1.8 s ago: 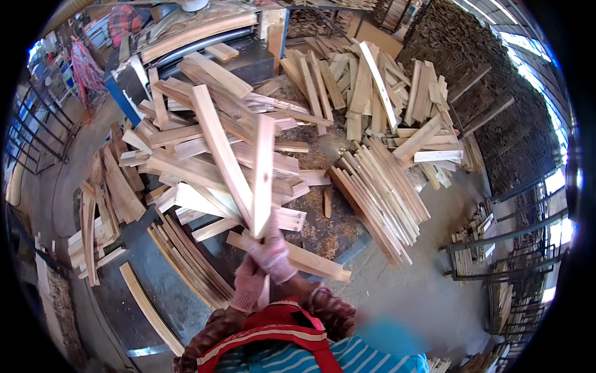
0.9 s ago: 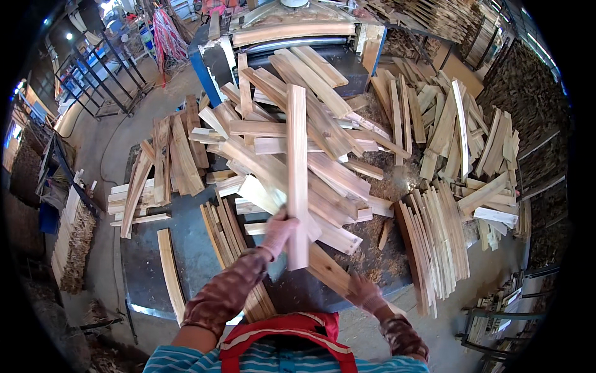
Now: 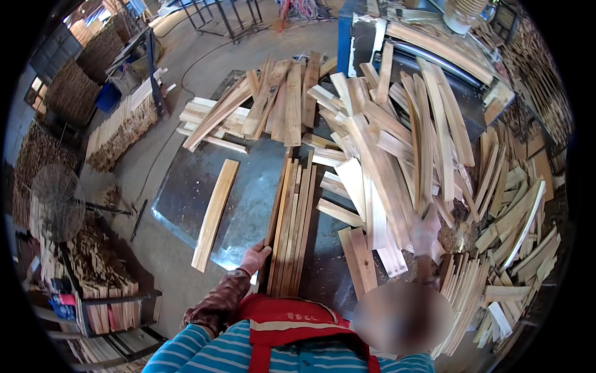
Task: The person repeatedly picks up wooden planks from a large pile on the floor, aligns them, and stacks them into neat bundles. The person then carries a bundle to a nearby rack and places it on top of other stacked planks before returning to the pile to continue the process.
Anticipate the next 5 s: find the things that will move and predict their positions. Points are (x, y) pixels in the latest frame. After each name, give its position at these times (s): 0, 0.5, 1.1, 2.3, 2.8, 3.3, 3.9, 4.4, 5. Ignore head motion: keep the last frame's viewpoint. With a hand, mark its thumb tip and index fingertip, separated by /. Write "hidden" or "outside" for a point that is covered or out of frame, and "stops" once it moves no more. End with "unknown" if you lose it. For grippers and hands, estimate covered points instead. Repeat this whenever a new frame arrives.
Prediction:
long pinkish wooden plank: (276, 213) (283, 226) (289, 212) hidden hidden hidden hidden hidden hidden
long brown wooden plank: (425, 149) (412, 188) (330, 159) (276, 220) (289, 216) hidden hidden hidden hidden
reddish wooden plank: (413, 145) (405, 188) (418, 180) (408, 282) (435, 294) (431, 311) hidden hidden hidden
tan wooden plank: hidden hidden hidden (356, 200) (353, 194) (336, 196) (312, 179) (256, 195) (277, 215)
pale streaked wooden plank: hidden hidden hidden (464, 168) (464, 168) (467, 165) (445, 158) (413, 202) (400, 220)
left hand: (269, 247)/(268, 238) (281, 239)/(275, 235) (333, 222)/(339, 217) (261, 227)/(257, 218) (360, 214)/(354, 199) (350, 206)/(348, 203) (306, 208)/(309, 207) (245, 242)/(247, 235) (274, 248)/(271, 243)
right hand: (413, 212)/(430, 203) (371, 272)/(400, 262) (327, 259)/(353, 235) (376, 333)/(400, 322) (416, 326)/(424, 325) (448, 230)/(471, 219) (416, 217)/(434, 205) (377, 266)/(418, 254) (364, 277)/(403, 268)

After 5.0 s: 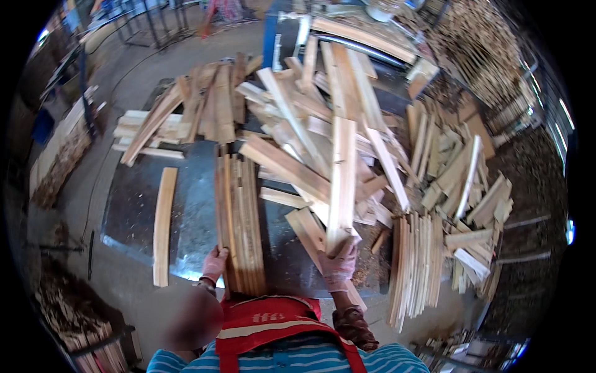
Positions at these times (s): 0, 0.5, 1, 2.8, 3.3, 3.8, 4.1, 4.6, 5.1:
tan wooden plank: (222, 214) (222, 211) (207, 215) hidden hidden hidden hidden hidden hidden
pale streaked wooden plank: (342, 186) (332, 196) (227, 166) (242, 220) (230, 209) (219, 215) (220, 213) (211, 222) (193, 223)
wide brown plank with pale edge: (289, 170) (289, 170) (289, 170) (289, 170) (289, 170) (289, 170) (293, 175) (303, 183) (280, 237)
left hand: (226, 248)/(222, 245) (228, 245)/(219, 236) (278, 231)/(278, 228) (234, 257)/(233, 257) (220, 237)/(227, 236) (227, 261)/(219, 257) (227, 253)/(219, 252) (208, 251)/(210, 252) (183, 257)/(180, 255)
right hand: (321, 253)/(356, 236) (309, 265)/(343, 248) (262, 262)/(281, 235) (350, 369)/(349, 367) (287, 269)/(288, 258) (299, 212)/(309, 189) (299, 190)/(303, 165) (296, 174)/(298, 168) (294, 240)/(280, 245)

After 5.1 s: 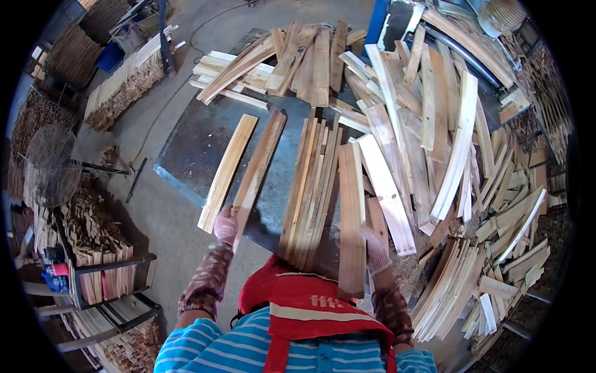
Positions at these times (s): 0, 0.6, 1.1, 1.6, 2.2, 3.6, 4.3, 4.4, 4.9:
pale streaked wooden plank: (257, 177) (227, 174) (242, 173) (255, 162) (255, 162) (255, 162) hidden hidden hidden
wide brown plank with pale edge: (351, 219) (353, 205) (351, 201) (277, 177) (244, 178) (243, 182) (243, 182) (243, 182) hidden
whitish knotted plank: (386, 191) (386, 191) (386, 191) (386, 191) (389, 185) (370, 173) (254, 184) (260, 193) (248, 176)
orange-brown wooden plank: hidden hidden hidden hidden hidden (426, 116) (410, 166) (399, 189) (392, 200)
left hand: (237, 208)/(233, 205) (212, 203)/(209, 202) (225, 206)/(221, 204) (286, 196)/(287, 189) (272, 194)/(263, 174) (358, 194)/(362, 199) (257, 215)/(242, 202) (256, 209)/(246, 204) (244, 195)/(236, 194)
right hand: (361, 226)/(344, 225) (359, 235)/(351, 231) (351, 235)/(348, 228) (287, 225)/(303, 204) (395, 229)/(401, 228) (375, 215)/(383, 208) (402, 226)/(398, 214) (385, 244)/(380, 234) (365, 271)/(367, 263)

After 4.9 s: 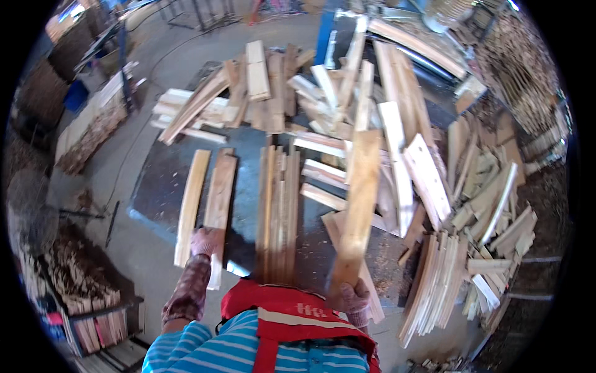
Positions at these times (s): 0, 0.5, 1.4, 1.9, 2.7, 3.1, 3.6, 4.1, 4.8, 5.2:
orange-brown wooden plank: (359, 213) (296, 191) (240, 78) stops
narrow pale wooden plank: (363, 117) (363, 117) (343, 146) (346, 142) (337, 163) (329, 189) (362, 210) (266, 229) (169, 202) (169, 206)
wide yellowish wooden plank: (399, 168) (399, 168) (399, 168) (399, 168) (380, 163) (380, 229) (391, 259) (365, 201) (279, 200) (212, 162)
left hand: (217, 229)/(210, 229) (299, 215)/(306, 205) (215, 161)/(195, 152) (178, 230)/(170, 222) (299, 195)/(311, 190) (283, 199)/(301, 212) (343, 227)/(341, 224) (241, 216)/(257, 211) (167, 217)/(162, 215) (179, 152)/(157, 156)
right hand: (344, 283)/(345, 275) (322, 233)/(328, 223) (337, 218)/(334, 218) (334, 213)/(329, 214) (386, 206)/(399, 205) (367, 258)/(356, 251) (369, 276)/(368, 266) (327, 243)/(353, 230) (320, 247)/(321, 225) (247, 184)/(247, 170)

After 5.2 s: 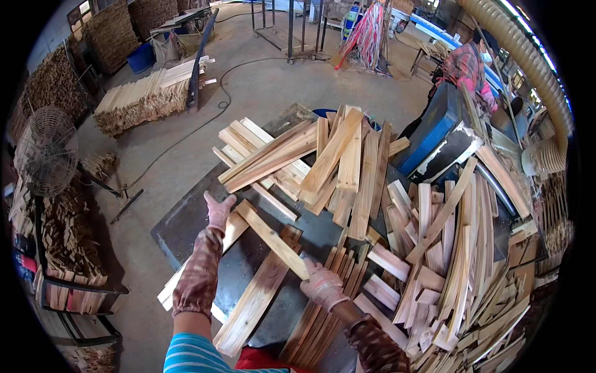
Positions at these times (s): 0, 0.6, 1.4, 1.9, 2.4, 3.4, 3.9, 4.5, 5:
wide yellowish wooden plank: (277, 242) (258, 210) (281, 152) (281, 152) (281, 152) (281, 152) hidden hidden hidden
golden wooden plank: hidden hidden hidden (448, 296) (411, 330) (323, 309) (305, 301) (337, 335) (337, 335)
peach knotted plank: hidden hidden hidden (439, 254) (427, 284) (457, 319) (451, 342) stops
light wooden plank: hidden hidden hidden hidden hidden (422, 275) (426, 288) outside outside
left hand: (235, 201)/(208, 190) (239, 166)/(228, 153) (248, 181)/(230, 178) (334, 260)/(333, 257) (391, 337)/(391, 338) (316, 290)/(327, 303) (298, 286)/(307, 295) (382, 318)/(376, 310) (397, 315)/(394, 307)
right hand: (307, 283)/(311, 266) (282, 239)/(287, 223) (379, 325)/(381, 319) (416, 319)/(442, 314) (379, 348)/(398, 338) (402, 364)/(420, 359) (378, 336)/(404, 321) outside outside

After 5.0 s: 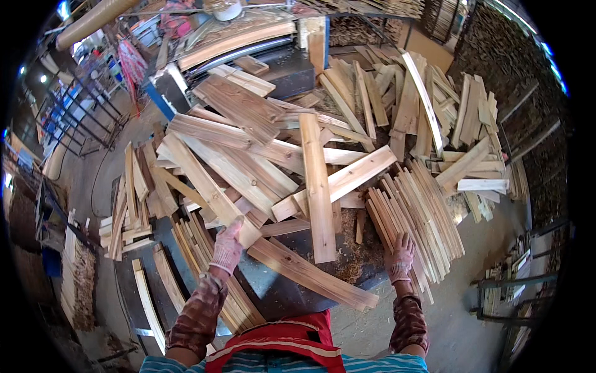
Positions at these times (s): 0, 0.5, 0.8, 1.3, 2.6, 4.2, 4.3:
light wooden plank: (381, 227) (385, 254) hidden hidden hidden hidden hidden
cream wooden plank: (212, 189) (195, 208) (192, 206) (191, 209) (166, 299) (152, 284) (152, 284)
pale grained wooden plank: (237, 177) (227, 171) (197, 179) (187, 211) (166, 287) stops
wide brown knotted plank: (237, 109) (237, 109) (237, 109) (231, 127) (212, 159) (162, 286) (163, 297)
left hand: (238, 222)/(240, 217) (213, 254)/(221, 248) (221, 247)/(226, 242) (213, 244)/(222, 241) (193, 338)/(188, 332) (181, 307)/(180, 302) (186, 318)/(183, 315)
right hand: (388, 251)/(398, 233) (267, 200)/(262, 175) (253, 219)/(250, 206) (266, 170)/(277, 142) (258, 202)/(263, 165) (221, 208)/(229, 182) (232, 186)/(238, 163)

